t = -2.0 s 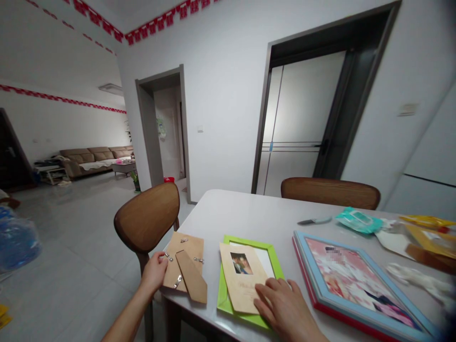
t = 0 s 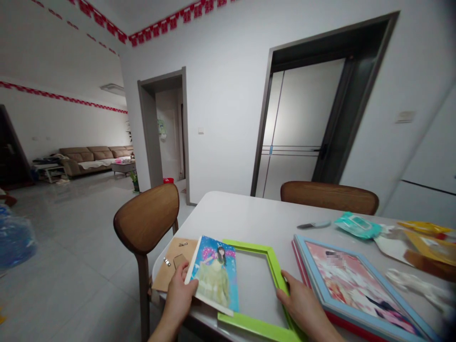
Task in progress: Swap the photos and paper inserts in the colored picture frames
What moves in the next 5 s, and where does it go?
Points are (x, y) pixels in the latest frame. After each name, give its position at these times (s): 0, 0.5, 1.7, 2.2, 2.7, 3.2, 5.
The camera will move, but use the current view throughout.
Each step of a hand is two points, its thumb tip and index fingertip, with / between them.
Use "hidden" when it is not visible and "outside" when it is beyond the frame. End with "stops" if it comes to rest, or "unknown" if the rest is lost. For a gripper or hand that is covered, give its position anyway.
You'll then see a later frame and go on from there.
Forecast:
green picture frame: (256, 287) (253, 283) (253, 283) (253, 283) (253, 283) (253, 283) (250, 277)
brown backing board with stand: (175, 263) (175, 263) (175, 263) (175, 263) (175, 263) (175, 263) (248, 275)
cream paper insert with couple picture: hidden hidden (266, 291) (256, 283) (253, 280) (251, 280) hidden
left hand: (198, 278)/(192, 261) (198, 276)/(192, 260) (259, 337)/(242, 287) (248, 337)/(239, 294) (251, 335)/(244, 295) (222, 315)/(218, 278) (251, 338)/(244, 310)
right hand: (282, 286)/(282, 269) (258, 285)/(254, 271) (278, 281)/(265, 263) (267, 269)/(255, 260) (266, 268)/(269, 272) (259, 271)/(259, 265) unknown

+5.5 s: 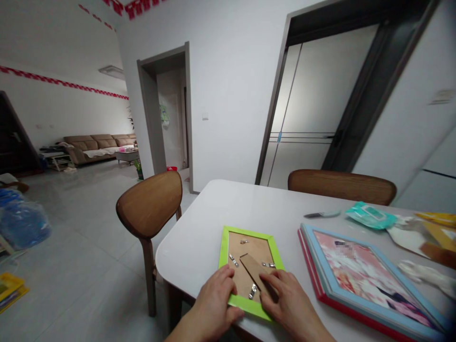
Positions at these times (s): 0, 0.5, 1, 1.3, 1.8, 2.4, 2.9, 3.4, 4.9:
green picture frame: (251, 270) (251, 270) (252, 268) (254, 269) (253, 266) (254, 269) (251, 268) (252, 269) (288, 245)
brown backing board with stand: (250, 266) (251, 267) (252, 265) (252, 265) (252, 265) (252, 265) (252, 265) (252, 265) (282, 236)
left hand: (239, 316)/(239, 296) (240, 319)/(239, 296) (241, 313)/(241, 296) (240, 314)/(241, 297) (239, 306)/(241, 298) (243, 314)/(236, 295) (242, 316)/(236, 295) (239, 315)/(236, 296) (290, 293)/(280, 281)
right hand: (264, 289)/(257, 275) (267, 291)/(258, 279) (257, 316)/(247, 295) (260, 320)/(247, 298) (258, 314)/(248, 298) (271, 262)/(268, 270) (248, 262)/(244, 264) (234, 256)/(233, 264) (289, 265)/(268, 258)

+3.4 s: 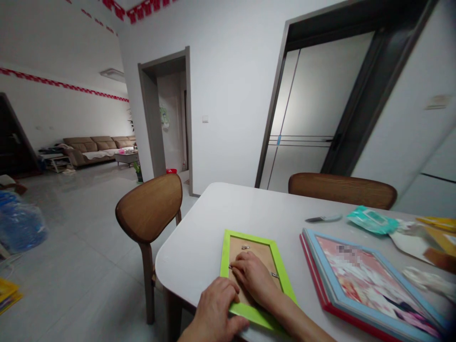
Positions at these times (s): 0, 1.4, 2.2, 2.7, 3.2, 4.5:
green picture frame: (256, 276) (297, 253) (386, 276) (333, 256) (242, 215) (244, 216)
brown backing board with stand: (255, 271) (286, 243) hidden hidden hidden hidden
photo of girl in yellow dress: hidden hidden (383, 274) (331, 255) (242, 214) (244, 214)
stack of blue and red picture frames: (363, 282) (363, 282) (363, 282) (337, 298) (244, 238) (246, 241)
left hand: (242, 325)/(239, 305) (298, 305)/(286, 291) (349, 283)/(342, 283) (302, 262)/(295, 253) (229, 219)/(228, 221) (231, 205)/(241, 227)
right hand: (237, 263)/(235, 271) (294, 274)/(272, 266) (425, 287)/(413, 271) (369, 274)/(347, 261) (264, 218)/(265, 216) (251, 213)/(257, 233)

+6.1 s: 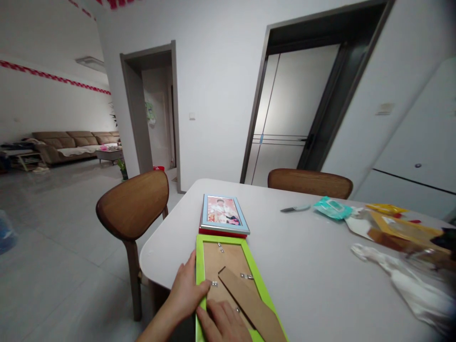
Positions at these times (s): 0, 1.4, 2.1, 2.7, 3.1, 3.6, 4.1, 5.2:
green picture frame: (230, 288) (224, 283) (224, 280) (226, 283) (228, 286) (230, 285) (235, 284) (252, 289)
brown backing board with stand: (230, 286) (224, 279) (224, 279) (224, 279) (224, 279) (224, 279) (224, 279) (179, 274)
left hand: (205, 282)/(200, 249) (202, 284)/(199, 254) (201, 286)/(200, 257) (202, 287)/(201, 258) (202, 286)/(202, 258) (203, 286)/(202, 258) (210, 285)/(208, 258) (167, 262)/(165, 250)

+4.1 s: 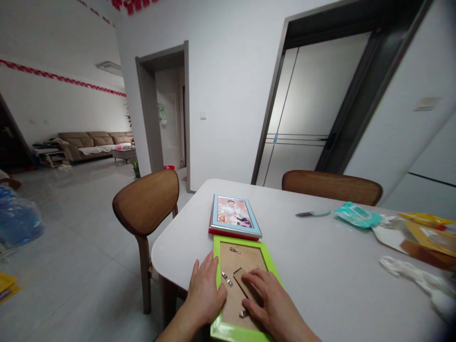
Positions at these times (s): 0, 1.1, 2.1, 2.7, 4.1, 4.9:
green picture frame: (246, 287) (263, 294) (287, 301) (293, 305) (285, 296) (285, 296)
brown backing board with stand: (244, 283) (189, 273) (190, 269) stops
cream paper insert with couple picture: hidden (262, 290) hidden hidden (296, 292) (288, 295)
photo of girl in yellow dress: hidden hidden (239, 278) (247, 289) hidden hidden
left hand: (220, 286)/(218, 258) (178, 259)/(176, 248) (224, 273)/(221, 244) (225, 290)/(223, 269) (283, 320)/(268, 283) (267, 334)/(275, 320)
right hand: (249, 298)/(242, 278) (289, 286)/(287, 266) (311, 286)/(311, 268) (320, 291)/(319, 278) (317, 281)/(304, 269) (297, 271)/(295, 274)

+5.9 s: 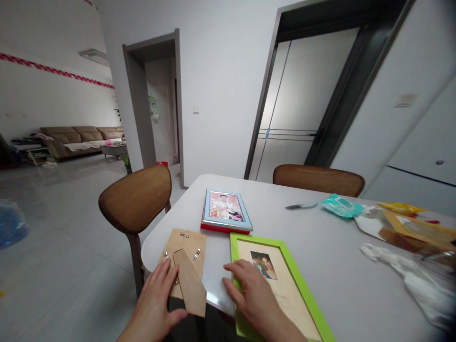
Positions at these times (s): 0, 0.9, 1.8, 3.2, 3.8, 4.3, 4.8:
brown backing board with stand: (182, 263) (272, 286) (266, 280) stops
left hand: (176, 309)/(182, 268) (262, 334)/(261, 302) outside/(259, 320) outside/(260, 314) outside/(259, 313) outside/(257, 315) outside/(254, 307)

